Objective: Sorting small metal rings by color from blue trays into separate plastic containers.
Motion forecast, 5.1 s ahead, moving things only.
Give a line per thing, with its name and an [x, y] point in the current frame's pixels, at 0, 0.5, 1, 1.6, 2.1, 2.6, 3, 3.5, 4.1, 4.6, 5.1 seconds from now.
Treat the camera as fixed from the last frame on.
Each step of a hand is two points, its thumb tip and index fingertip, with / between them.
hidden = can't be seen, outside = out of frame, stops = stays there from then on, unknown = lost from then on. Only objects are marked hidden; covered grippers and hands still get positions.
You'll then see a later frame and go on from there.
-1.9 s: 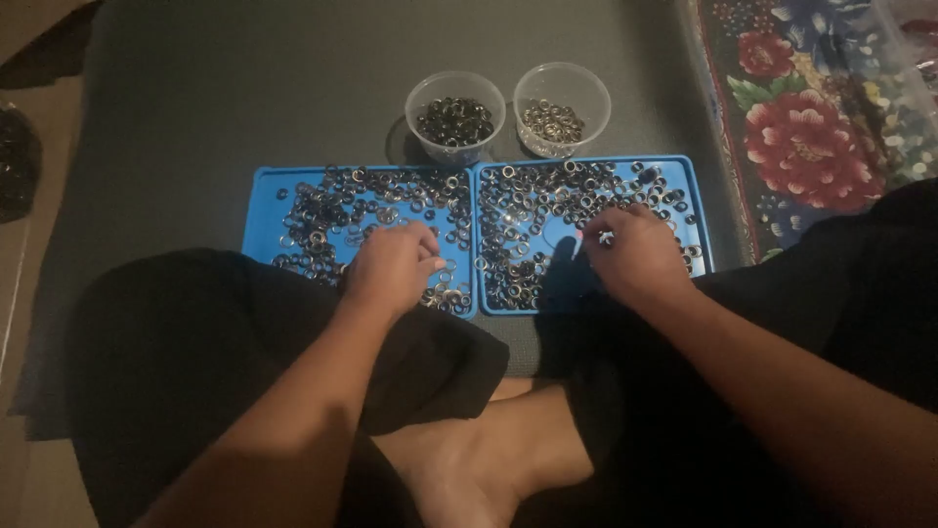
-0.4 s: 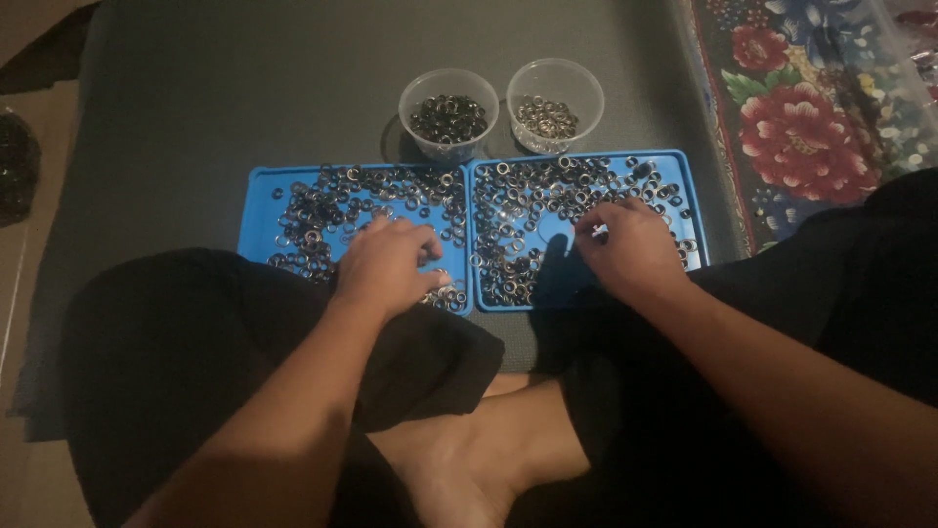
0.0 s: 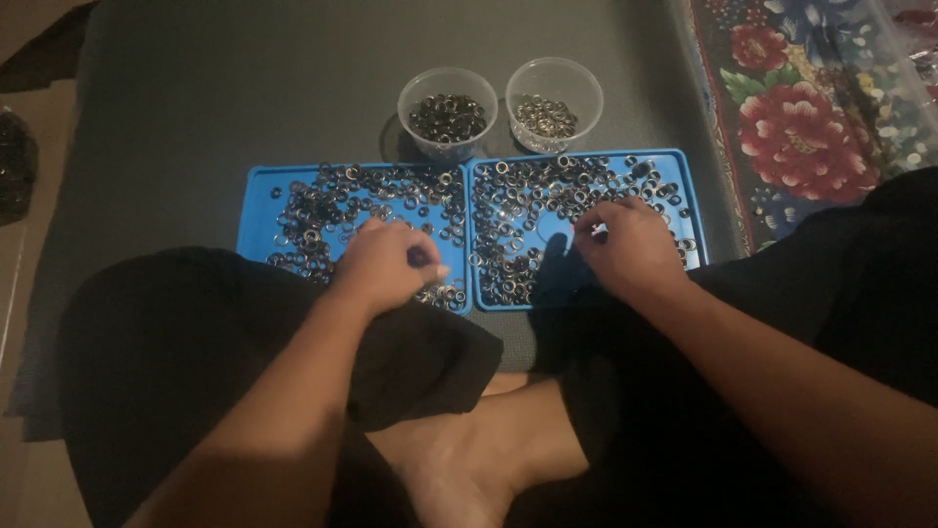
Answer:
left hand: [433, 273]/[432, 267] [442, 290]/[439, 287] [436, 268]/[437, 251] [440, 286]/[446, 267] [446, 286]/[446, 274] [449, 272]/[467, 248] [446, 276]/[446, 268] [447, 260]/[450, 243] [437, 252]/[442, 245] [442, 260]/[441, 253] [444, 264]/[445, 255]
right hand: [587, 241]/[579, 228] [588, 242]/[578, 228] [591, 244]/[577, 229] [590, 242]/[579, 229] [588, 244]/[577, 229] [585, 245]/[577, 229] [587, 244]/[578, 229] [597, 257]/[589, 233] [615, 249]/[597, 243] [624, 221]/[615, 211] [608, 227]/[640, 191]

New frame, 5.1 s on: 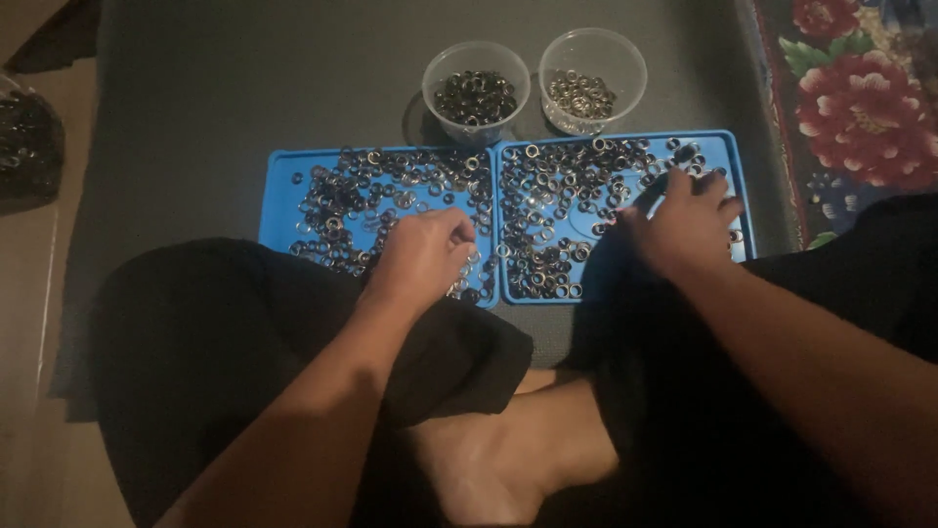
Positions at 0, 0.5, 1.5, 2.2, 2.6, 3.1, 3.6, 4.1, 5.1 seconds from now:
right hand: [637, 213]/[672, 174] [633, 221]/[673, 191] [676, 219]/[686, 212] [653, 232]/[647, 223] [664, 240]/[650, 227] [669, 210]/[674, 211] [653, 214]/[666, 216] [673, 198]/[687, 200] [660, 205]/[672, 201]

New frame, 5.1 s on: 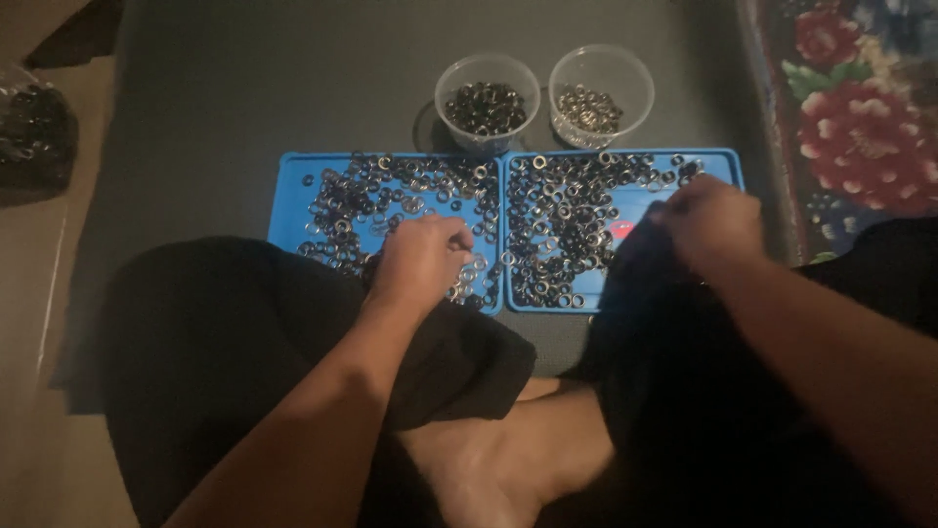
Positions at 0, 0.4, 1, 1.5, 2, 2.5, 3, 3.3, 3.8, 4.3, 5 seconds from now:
small bunch of silver metal rings: [466, 254] [470, 255] [469, 248] [585, 116] hidden hidden hidden hidden hidden hidden hidden
small silver metal ring: [655, 213] [635, 186] [640, 145] [658, 201] hidden hidden hidden hidden hidden hidden hidden
left hand: [461, 257]/[466, 247] [466, 262]/[468, 254] [466, 257]/[464, 248] [588, 122]/[579, 120] [490, 211]/[481, 198] [468, 266]/[460, 256] [463, 249]/[464, 245] [454, 237]/[456, 233] [437, 227]/[441, 212] [441, 226]/[432, 219] [445, 227]/[438, 222]
right hand: [661, 222]/[673, 218] [641, 191]/[642, 181] [645, 150]/[649, 144] [662, 210]/[666, 202] [639, 248]/[634, 232] [633, 251]/[625, 242] [647, 239]/[636, 231] [656, 239]/[642, 228] [645, 229]/[635, 220] [635, 237]/[621, 232] [636, 241]/[622, 231]

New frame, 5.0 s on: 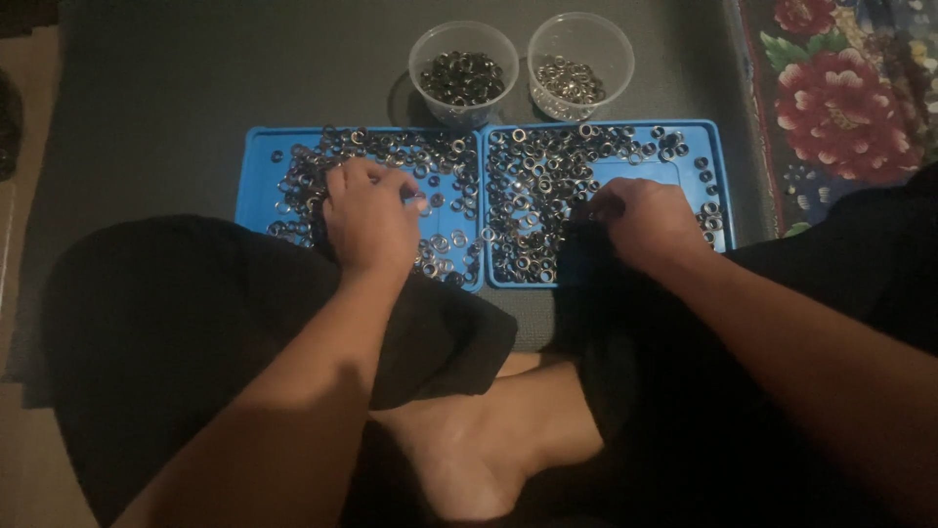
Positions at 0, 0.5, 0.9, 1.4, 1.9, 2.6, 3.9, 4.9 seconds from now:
left hand: [419, 205]/[411, 200] [419, 212]/[408, 213] [421, 212]/[412, 202] [420, 217]/[413, 216] [425, 202]/[417, 195] [415, 222]/[409, 214] [427, 238]/[419, 235] [416, 224]/[412, 215]

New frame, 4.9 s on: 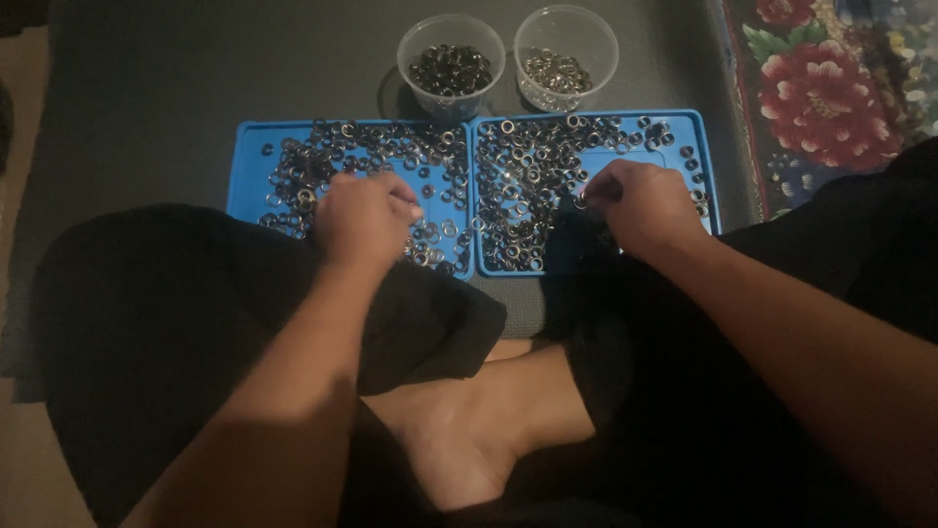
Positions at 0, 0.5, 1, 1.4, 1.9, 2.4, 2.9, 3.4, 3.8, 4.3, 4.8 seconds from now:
left hand: [408, 216]/[405, 208] [415, 231]/[412, 221] [428, 219]/[427, 207] [435, 218]/[435, 207] [446, 214]/[448, 211] [437, 211]/[439, 202] [434, 216]/[427, 203] [449, 225]/[443, 210] [449, 222]/[446, 212] [431, 198]/[431, 194] [431, 229]/[431, 214]
right hand: [603, 202]/[591, 191] [557, 217]/[552, 202] [574, 187]/[578, 174] [606, 173]/[611, 164] [587, 192]/[587, 188] [592, 187]/[594, 178] [596, 190]/[595, 179] [592, 187]/[593, 177] [596, 192]/[593, 177] [623, 205]/[605, 200] [581, 228]/[560, 210]

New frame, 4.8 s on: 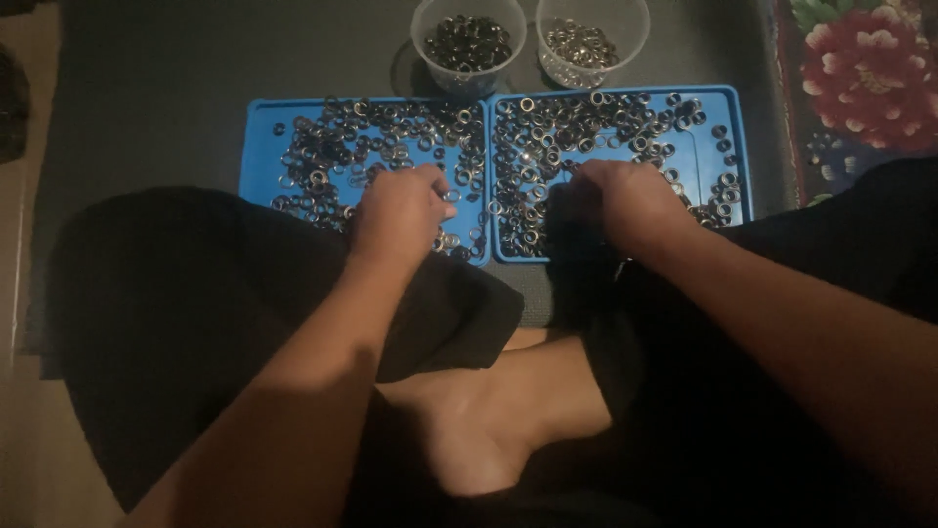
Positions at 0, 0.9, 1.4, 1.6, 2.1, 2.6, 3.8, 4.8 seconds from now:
left hand: [443, 212]/[442, 196] [451, 210]/[446, 200] [457, 210]/[452, 187] [460, 209]/[449, 199] [459, 186]/[464, 165] [455, 189]/[451, 175] [454, 218]/[445, 204] [436, 198]/[427, 185]
right hand: [597, 211]/[576, 192] [585, 209]/[572, 194] [586, 212]/[570, 195] [589, 217]/[573, 204] [564, 201]/[558, 186] [569, 210]/[566, 191] [599, 208]/[582, 188] [625, 171]/[616, 157]

